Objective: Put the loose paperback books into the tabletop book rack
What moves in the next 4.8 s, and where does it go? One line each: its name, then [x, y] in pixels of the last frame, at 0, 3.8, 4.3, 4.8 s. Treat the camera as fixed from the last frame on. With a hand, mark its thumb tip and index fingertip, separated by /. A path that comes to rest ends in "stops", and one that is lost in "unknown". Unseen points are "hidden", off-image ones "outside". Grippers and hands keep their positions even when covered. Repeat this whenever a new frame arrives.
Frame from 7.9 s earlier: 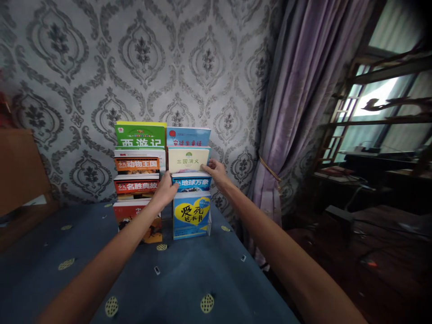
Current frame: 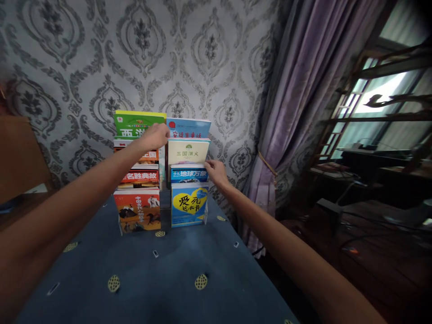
left hand: [163, 140]/[169, 141] [176, 185]/[174, 167] [177, 186]/[177, 171] [173, 243]/[182, 220]

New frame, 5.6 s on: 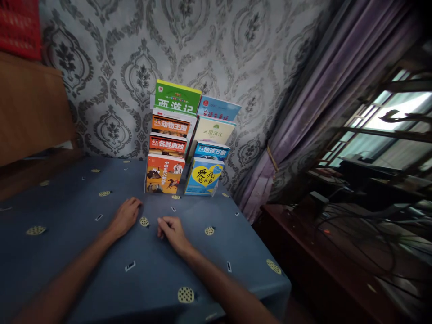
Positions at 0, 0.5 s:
right hand: [157, 217]/[160, 233] [170, 210]/[178, 221]

